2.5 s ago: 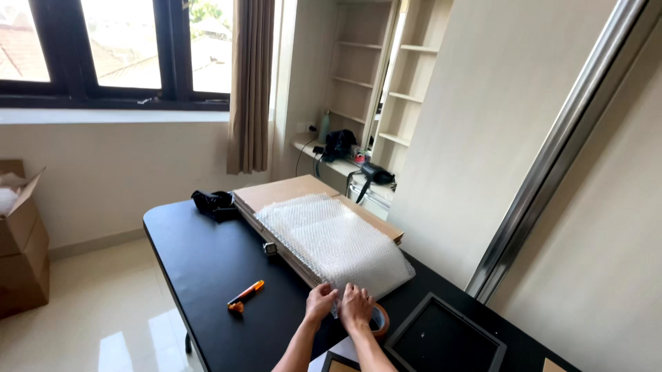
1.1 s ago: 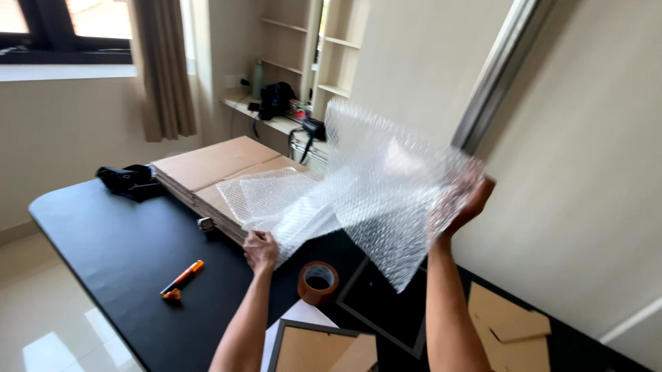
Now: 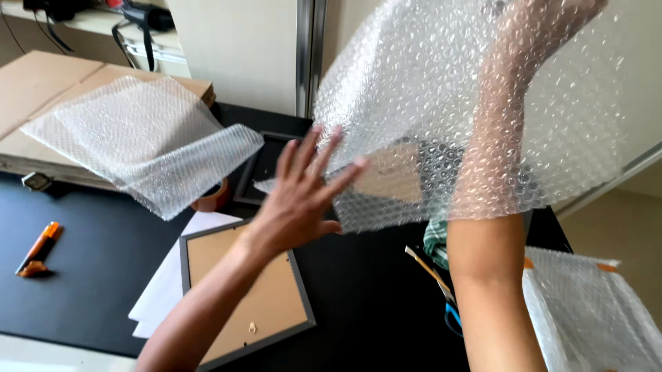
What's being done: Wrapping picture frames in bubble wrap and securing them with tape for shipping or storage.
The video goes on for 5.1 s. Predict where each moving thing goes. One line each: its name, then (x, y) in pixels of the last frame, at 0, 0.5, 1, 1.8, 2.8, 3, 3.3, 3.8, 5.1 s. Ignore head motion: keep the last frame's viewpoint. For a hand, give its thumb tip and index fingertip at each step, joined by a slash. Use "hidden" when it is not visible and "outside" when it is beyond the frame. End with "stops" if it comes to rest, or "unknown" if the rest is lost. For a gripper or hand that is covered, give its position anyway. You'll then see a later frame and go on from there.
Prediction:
long bubble wrap sheet: (455, 119) (463, 134) (437, 152) (425, 147) (372, 195) (372, 205) (373, 208) (370, 225) (371, 237)
blue-handled scissors: (449, 308) (449, 308) (449, 308) (449, 308) (449, 308) (449, 308) (449, 308) (449, 308) (457, 286)
left hand: (340, 226)/(363, 160) (374, 158)/(376, 160) unknown
right hand: outside (586, 34)/(610, 20) (575, 68)/(576, 44) (492, 78)/(507, 98) (399, 216)/(388, 202) (425, 230)/(416, 225) (437, 233)/(435, 237) (452, 255)/(440, 251) (454, 296)/(464, 295)

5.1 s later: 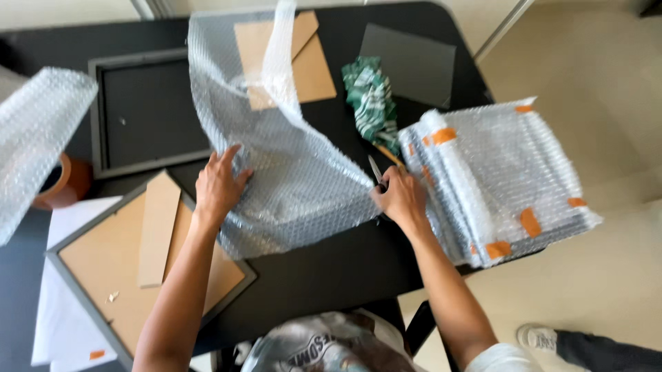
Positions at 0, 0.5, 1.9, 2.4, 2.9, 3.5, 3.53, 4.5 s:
long bubble wrap sheet: (279, 155) (279, 150) (276, 156) (268, 179) (262, 116) stops
gray picture frame with cartoon print: (150, 269) (150, 269) (150, 269) (150, 269) (138, 274) (74, 310) (69, 312) (295, 177)
blue-handled scissors: (379, 178) hidden (381, 127) stops
left hand: (248, 172)/(239, 148) (250, 177)/(239, 152) (251, 200)/(233, 181) (271, 263)/(254, 240) (102, 310)/(92, 322) outside outside (245, 189)/(236, 182)
right hand: (378, 187)/(387, 182) (356, 102)/(370, 93) (289, 200)/(288, 173) (270, 237)/(270, 205) (192, 227)/(206, 215) (169, 256)/(173, 238) (167, 257)/(172, 238) (346, 172)/(353, 157)

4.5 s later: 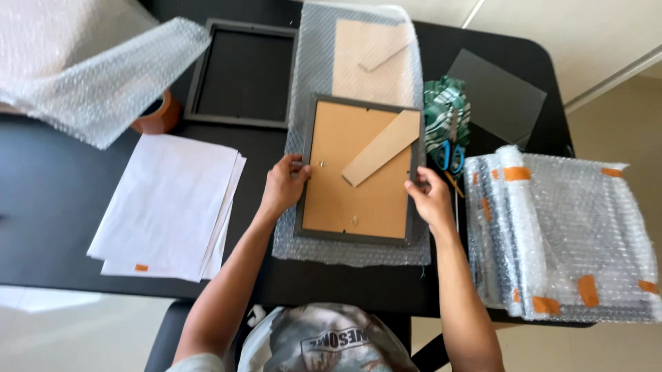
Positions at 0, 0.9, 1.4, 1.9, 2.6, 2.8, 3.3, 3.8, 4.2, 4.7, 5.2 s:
long bubble wrap sheet: (357, 91) (357, 91) (357, 91) (357, 91) (357, 91) (357, 91) (357, 91) (357, 91) (363, 111) (356, 245) (351, 267)
gray picture frame with cartoon print: (360, 170) (360, 175) (360, 174) (359, 175) (358, 170) (359, 171) (360, 175) (362, 176) (361, 174) (359, 173) (352, 196)
left hand: (308, 168)/(301, 160) (311, 171)/(304, 165) (311, 170)/(304, 164) (310, 172)/(303, 164) (309, 169)/(303, 159) (309, 171)/(304, 160) (311, 175)/(305, 164) (310, 176)/(304, 164) (310, 228)/(306, 216) (311, 252)/(309, 251) (305, 281)/(295, 285)
right hand: (406, 183)/(416, 170) (406, 181)/(414, 169) (406, 180)/(414, 167) (404, 179)/(413, 168) (404, 178)/(412, 166) (404, 182)/(412, 167) (407, 185)/(413, 174) (406, 188)/(413, 177) (420, 218)/(427, 205) (395, 259)/(394, 256) (388, 289)/(388, 288)

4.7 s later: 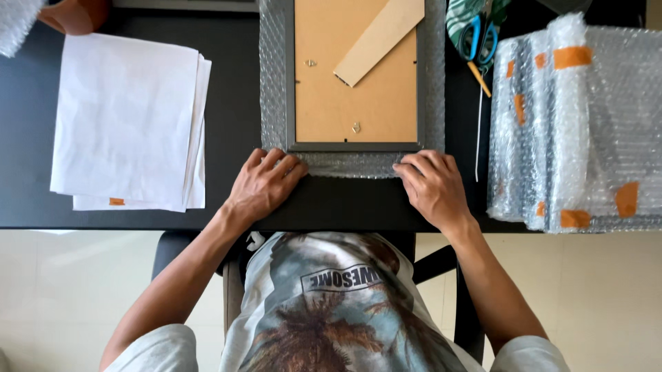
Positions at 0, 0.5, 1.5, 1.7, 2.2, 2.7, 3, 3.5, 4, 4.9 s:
long bubble wrap sheet: (352, 164) (347, 199) (343, 201) (342, 203) (341, 198) (343, 202) (343, 213) (341, 233) (338, 239) (338, 218)
gray picture frame with cartoon print: (356, 67) (347, 100) (344, 123) (343, 125) (342, 122) (342, 124) (342, 130) (340, 140) (339, 148) (343, 142)
left hand: (302, 172)/(300, 171) (297, 205)/(287, 209) (286, 208)/(286, 204) (284, 214)/(288, 204) (284, 209)/(288, 193) (290, 234)/(274, 174) (290, 232)/(276, 180) (285, 234)/(283, 219) (283, 243)/(285, 239) (285, 224)/(289, 220)
right hand: (401, 173)/(399, 171) (392, 207)/(392, 206) (387, 206)/(390, 198) (384, 210)/(386, 202) (394, 211)/(388, 198) (389, 217)/(418, 165) (389, 231)/(414, 166) (392, 238)/(397, 192) (386, 241)/(391, 241) (383, 221)/(379, 221)

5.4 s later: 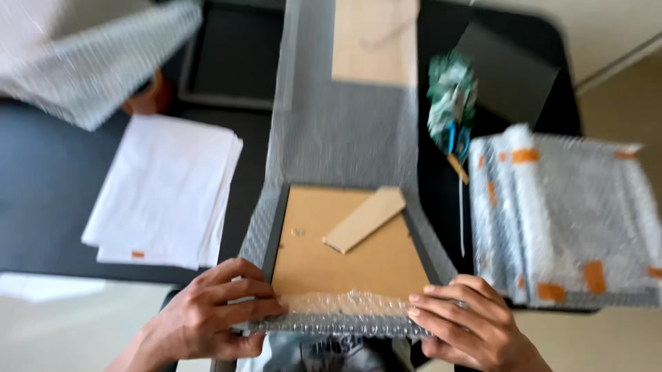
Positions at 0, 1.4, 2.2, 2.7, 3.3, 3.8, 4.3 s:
long bubble wrap sheet: (346, 160) (352, 133) (347, 150) (345, 163) stops
gray picture frame with cartoon print: (349, 253) (345, 187) (343, 209) (343, 210) (343, 210) (341, 213) (338, 217)
left hand: (271, 327)/(283, 304) (310, 112)/(294, 112) (299, 135)/(288, 136) (298, 141)/(275, 142) (292, 153)/(274, 138) (335, 149)/(322, 135) (335, 157)/(320, 141)
right hand: (418, 338)/(413, 311) (391, 127)/(392, 123) (391, 145)/(390, 140) (425, 155)/(434, 145) (411, 170)/(422, 162) (364, 152)/(373, 139) (355, 147)/(366, 150)

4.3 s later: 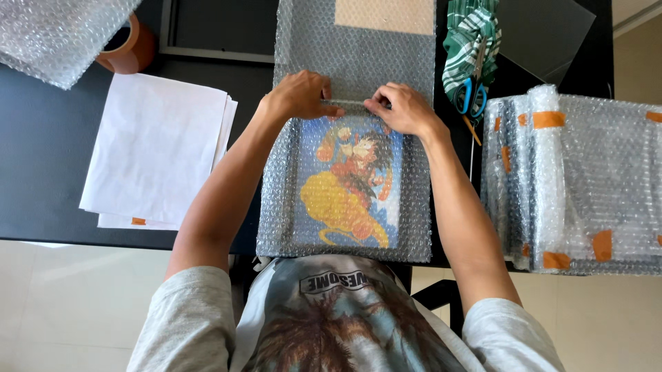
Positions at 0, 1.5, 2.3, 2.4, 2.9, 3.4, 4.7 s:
long bubble wrap sheet: (350, 124) (353, 128) (353, 130) (355, 130) (353, 125) (355, 116) (345, 98)
gray picture frame with cartoon print: (345, 181) (351, 178) (351, 179) (353, 178) (350, 180) (353, 183) (342, 144)
left hand: (343, 116)/(328, 98) (345, 94)/(322, 103) (349, 98)/(327, 98) (348, 100)/(326, 99) (340, 102)/(320, 102) (339, 97)/(318, 95) (281, 50)/(272, 50)
right hand: (366, 105)/(378, 109) (374, 102)/(390, 113) (376, 102)/(386, 108) (377, 101)/(389, 109) (377, 104)/(388, 108) (377, 99)/(387, 104) (412, 64)/(421, 64)

